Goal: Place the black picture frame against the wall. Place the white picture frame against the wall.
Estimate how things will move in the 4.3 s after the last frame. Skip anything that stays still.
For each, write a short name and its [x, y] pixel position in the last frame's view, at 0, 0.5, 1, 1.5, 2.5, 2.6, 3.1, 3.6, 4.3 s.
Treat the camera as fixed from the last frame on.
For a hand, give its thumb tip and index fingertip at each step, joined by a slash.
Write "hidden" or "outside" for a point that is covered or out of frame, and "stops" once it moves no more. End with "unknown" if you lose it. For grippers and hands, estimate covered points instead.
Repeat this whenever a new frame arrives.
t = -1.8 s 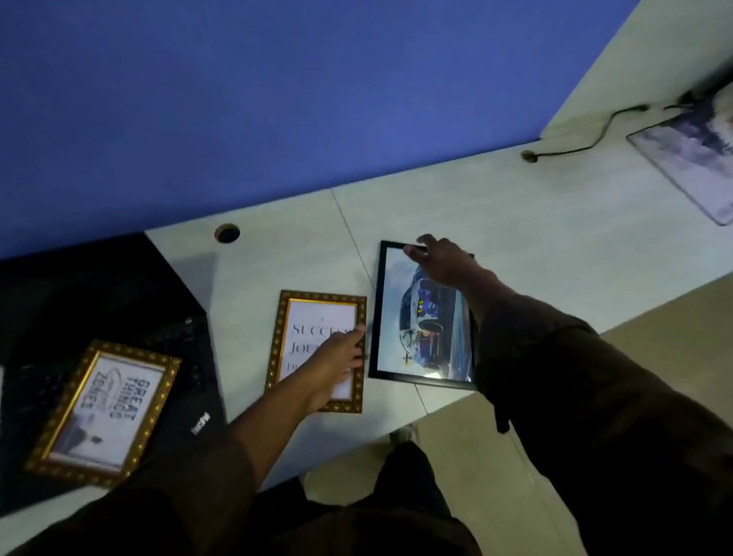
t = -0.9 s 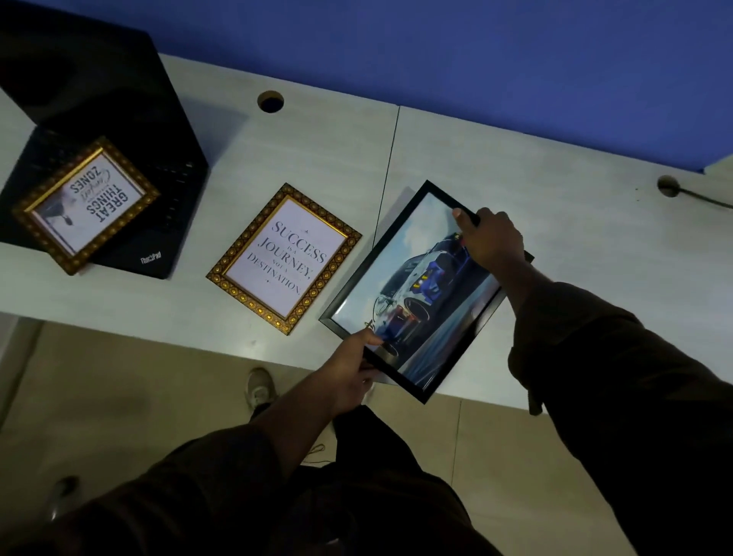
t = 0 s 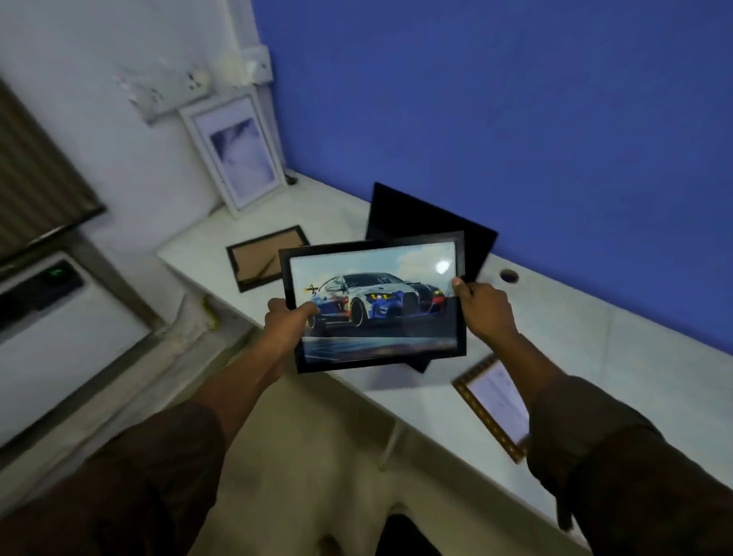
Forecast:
black frame with car picture: [374, 302] [294, 212] [293, 144] [337, 158] [361, 179] [361, 177] [351, 169] stops
white "Small Steps" frame: [237, 149] [237, 149] [237, 149] [237, 149] [237, 149] [237, 149] [237, 149] [232, 140] [256, 96]
left hand: [317, 305]/[295, 305] [230, 200]/[214, 200] [237, 131]/[223, 126] [289, 135]/[290, 136] [320, 154]/[318, 154] [318, 153]/[314, 154] [237, 195]/[236, 201] [222, 186]/[222, 192] [216, 87]/[219, 92]
right hand: [457, 278]/[460, 307] [356, 195]/[364, 210] [345, 129]/[356, 136] [364, 147]/[367, 158] [377, 172]/[392, 184] [375, 171]/[392, 187] [294, 165]/[303, 173] [259, 134]/[264, 132] [305, 141]/[303, 144]

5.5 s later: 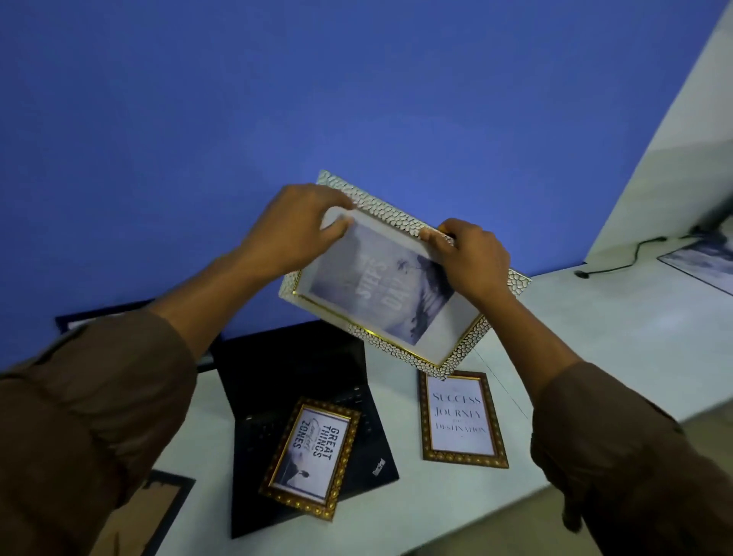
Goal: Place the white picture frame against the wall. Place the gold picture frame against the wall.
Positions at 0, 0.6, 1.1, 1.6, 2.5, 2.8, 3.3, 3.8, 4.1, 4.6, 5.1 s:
white "Small Steps" frame: [395, 281] [418, 227] [402, 263] [400, 266] stops
gold "Success is a Journey" frame: [460, 417] [460, 417] [460, 417] [460, 417] [458, 428] [409, 433] [225, 528] [44, 546] [0, 521] outside outside
left hand: [351, 220]/[349, 206] [393, 262]/[388, 266] [377, 286]/[374, 288] [389, 307]/[369, 310] [432, 402]/[433, 416] [382, 420]/[378, 449] outside outside outside outside outside
right hand: [425, 225]/[440, 244] [473, 213]/[475, 233] [442, 266]/[438, 272] [446, 282]/[445, 285] [487, 382]/[496, 398] [437, 377]/[437, 393] [243, 440]/[259, 454] [73, 461]/[93, 451] [18, 431]/[24, 425] outside outside

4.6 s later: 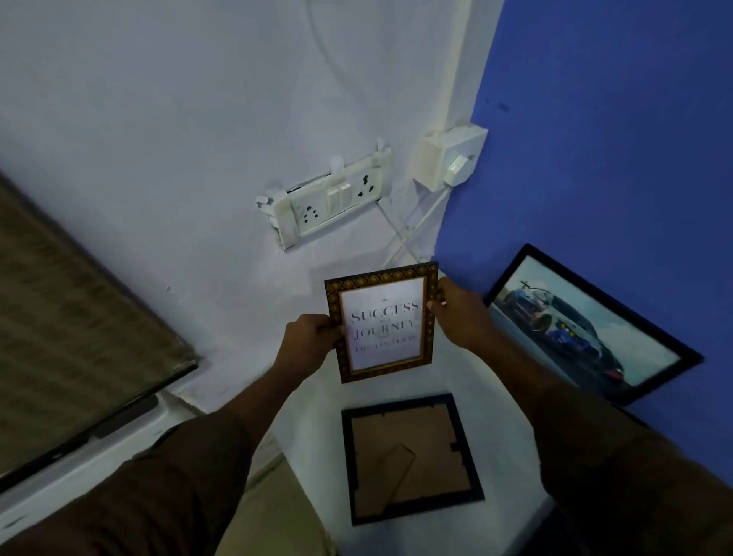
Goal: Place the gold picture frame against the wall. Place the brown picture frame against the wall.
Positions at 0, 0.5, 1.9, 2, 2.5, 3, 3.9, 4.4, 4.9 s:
gold "Success is a Journey" frame: [384, 322] [368, 302] stops
brown "Stay Focused" frame: [410, 457] [410, 457] [407, 457] [408, 457] [417, 407] [437, 464] outside outside outside
left hand: [343, 327]/[339, 341] [333, 307]/[328, 324] [360, 447]/[345, 441] [361, 453]/[350, 446] [404, 477]/[399, 419] [405, 490]/[409, 474] outside outside outside
right hand: [432, 299]/[433, 300] [407, 281]/[405, 279] [450, 446]/[465, 440] [451, 447]/[463, 449] [459, 387]/[454, 401] [536, 449]/[514, 468] outside unknown

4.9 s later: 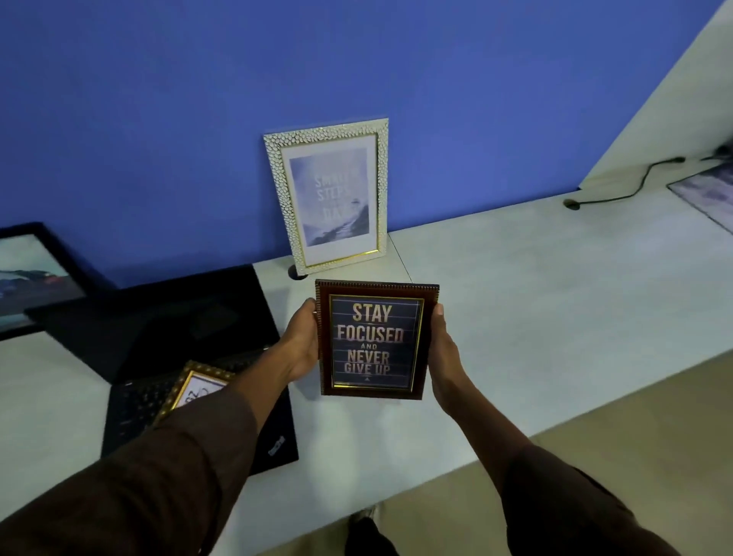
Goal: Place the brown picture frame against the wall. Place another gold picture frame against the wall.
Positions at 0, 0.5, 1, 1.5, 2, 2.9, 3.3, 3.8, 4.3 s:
brown "Stay Focused" frame: [374, 339] [389, 317] [390, 313] [390, 313] [390, 313] [390, 313] hidden hidden hidden
gold "Great Things" frame: [197, 393] [197, 393] [197, 393] [197, 393] [201, 430] [63, 452] outside outside outside
left hand: [320, 301]/[348, 316] [345, 287]/[368, 296] [322, 295]/[335, 311] [178, 416]/[205, 425] [140, 436]/[154, 452] outside outside outside outside
right hand: [437, 311]/[404, 313] [448, 292]/[420, 294] [450, 319]/[439, 327] [310, 395]/[304, 409] [226, 426]/[225, 431] [22, 413]/[51, 414] outside outside outside

